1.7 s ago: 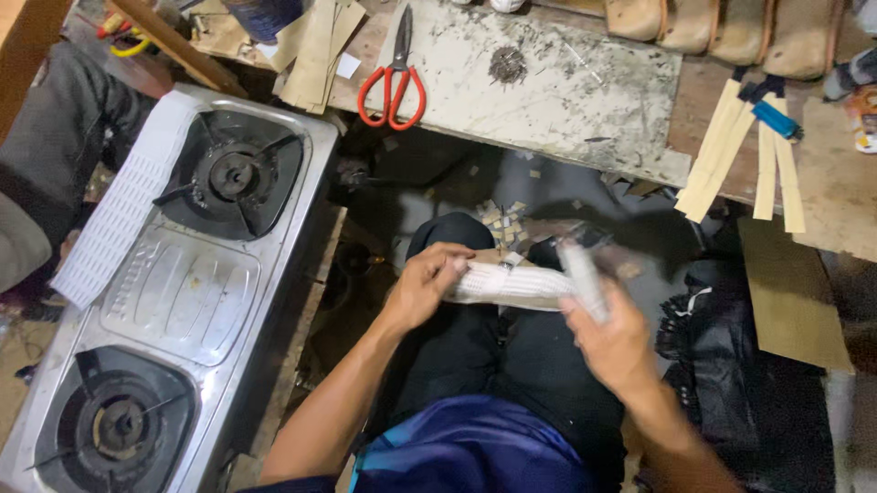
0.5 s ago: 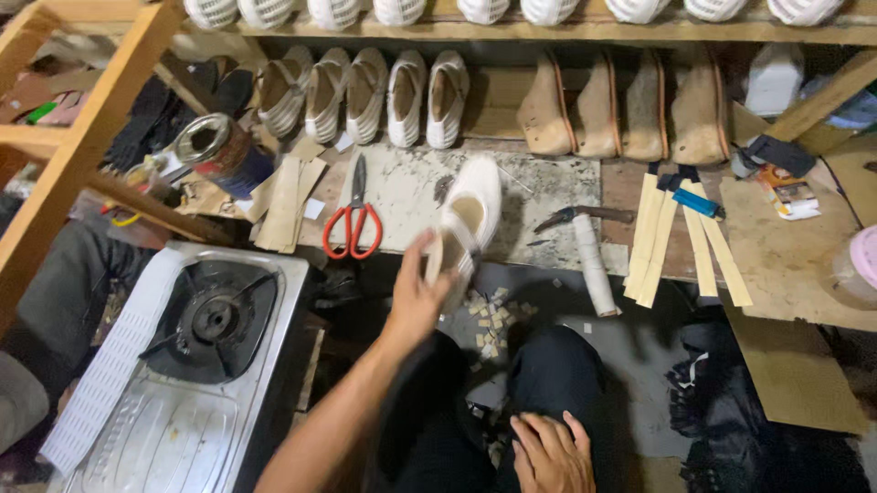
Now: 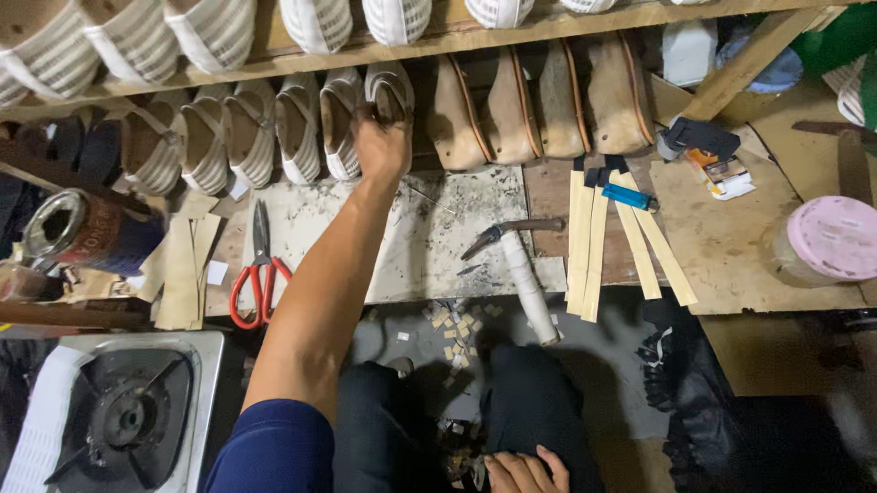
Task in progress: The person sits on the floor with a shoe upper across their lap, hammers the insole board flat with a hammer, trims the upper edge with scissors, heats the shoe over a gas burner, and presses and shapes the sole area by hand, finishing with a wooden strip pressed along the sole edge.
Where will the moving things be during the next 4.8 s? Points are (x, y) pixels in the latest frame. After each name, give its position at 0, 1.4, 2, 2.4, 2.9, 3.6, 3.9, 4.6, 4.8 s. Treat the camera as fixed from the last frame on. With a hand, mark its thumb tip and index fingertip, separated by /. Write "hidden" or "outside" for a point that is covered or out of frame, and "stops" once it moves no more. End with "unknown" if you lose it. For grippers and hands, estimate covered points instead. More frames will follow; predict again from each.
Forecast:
white woven shoe with strap: (389, 107) (387, 132) stops
lasting pliers with white handles: hidden hidden hidden (470, 404) (411, 271) (394, 277) stops
wooden shoe last with insole: (456, 116) (456, 116) (456, 116) (456, 116) (456, 116) (456, 116) (457, 110) (468, 312) (458, 432)
left hand: (402, 114)/(372, 95) (505, 462)/(496, 464) (487, 459)/(484, 457) (456, 401)/(471, 392) (398, 253)/(407, 248) (422, 428)/(424, 406) (432, 401)/(430, 385) (408, 389)/(403, 363) (391, 397)/(393, 376)
right hand: (487, 460)/(487, 455) outside outside (571, 469)/(575, 457) (529, 440)/(530, 425) (534, 324)/(534, 315) (475, 160)/(486, 119) (564, 348)/(540, 303) (533, 438)/(504, 406)

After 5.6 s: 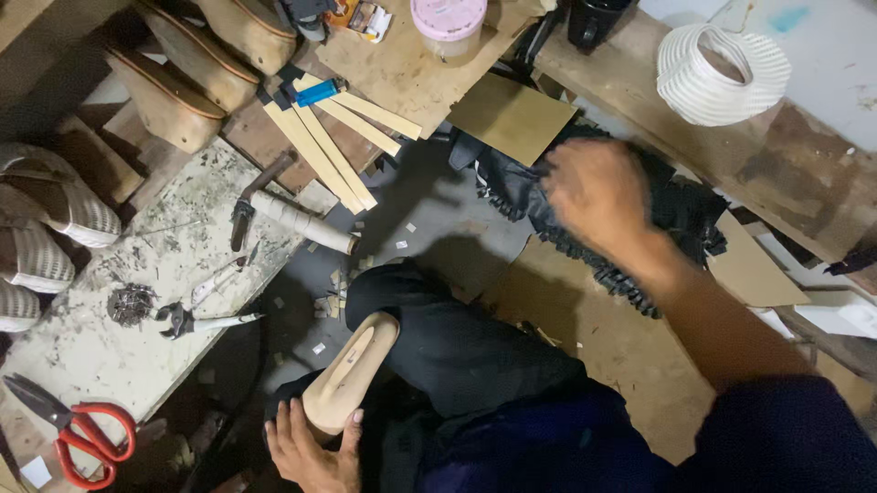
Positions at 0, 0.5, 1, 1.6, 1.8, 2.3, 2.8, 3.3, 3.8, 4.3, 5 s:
wooden shoe last with insole: (349, 373) (356, 370) (357, 368) (357, 366) (355, 370) (356, 374) (356, 374) (357, 363) (353, 364) (361, 377) (349, 424)
white woven shoe upper: (722, 77) (733, 69) (735, 62) (764, 10) (719, 25) (328, 411) (330, 423) (339, 398) (337, 402) (340, 416) (326, 451)
left hand: (358, 410)/(293, 400) (367, 408)/(303, 398) (370, 402)/(306, 393) (366, 402)/(304, 392) (357, 409)/(302, 396) (309, 453)/(291, 401) (321, 424)/(326, 412) (327, 422)/(333, 425) (320, 417)/(328, 421) (319, 448)/(323, 446) (308, 478)/(314, 471)
right hand: (557, 190)/(556, 159) (653, 106)/(687, 54) (660, 79)/(692, 64) (751, 41)/(770, 24) (713, 114)/(728, 93) (482, 346)/(463, 341) (427, 317)/(414, 308) (420, 307)/(395, 293) (425, 300)/(405, 286) (440, 305)/(412, 287) (437, 344)/(410, 322)

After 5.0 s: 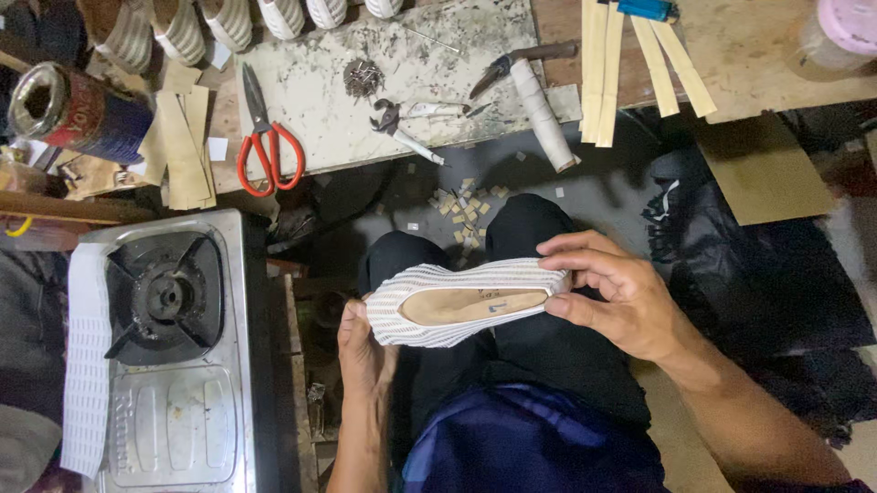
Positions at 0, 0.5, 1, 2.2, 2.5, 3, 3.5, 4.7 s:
lasting pliers with white handles: (408, 123) (408, 123) (408, 123) (408, 123) (408, 123) (405, 111) (543, 254) (509, 304)
wooden shoe last with insole: (463, 304) (483, 300) (513, 260) (470, 327) (461, 335) (458, 333) (468, 337) (467, 354)
white woven shoe upper: (418, 307) (431, 303) (488, 278) (507, 289) (503, 304) (502, 298) (515, 308) (505, 286)
left hand: (360, 311)/(366, 310) (378, 308)/(385, 307) (427, 283)/(432, 289) (467, 285)/(465, 253) (460, 293)/(462, 271) (461, 287)/(460, 263) (479, 291)/(478, 268) (485, 312)/(489, 268)
right hand: (555, 306)/(544, 269) (593, 291)/(577, 255) (616, 234)/(623, 208) (480, 293)/(475, 264) (483, 240)/(480, 221) (447, 111)/(420, 82) (568, 266)/(554, 212) (518, 321)/(531, 322)

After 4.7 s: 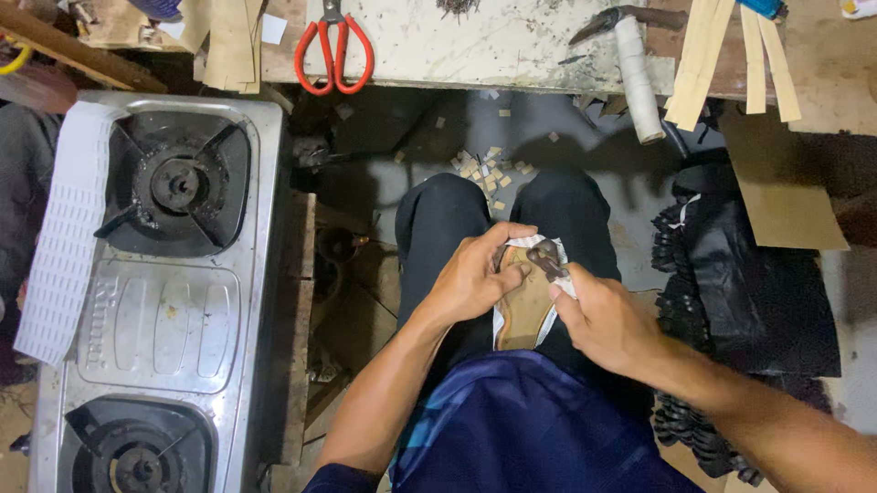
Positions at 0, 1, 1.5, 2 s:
lasting pliers with white handles: (554, 268) (541, 282) (538, 288) (586, 372)
wooden shoe last with insole: (523, 304) (521, 310) (520, 309) (518, 262)
white woven shoe upper: (545, 252) (539, 258) (541, 252) (540, 225)
left hand: (521, 274)/(533, 231) (507, 285)/(525, 242) (504, 281)/(518, 239) (476, 230)/(470, 187)
right hand: (553, 289)/(561, 293) (538, 291)/(546, 291) (542, 309)/(549, 308) (606, 316)/(597, 297)

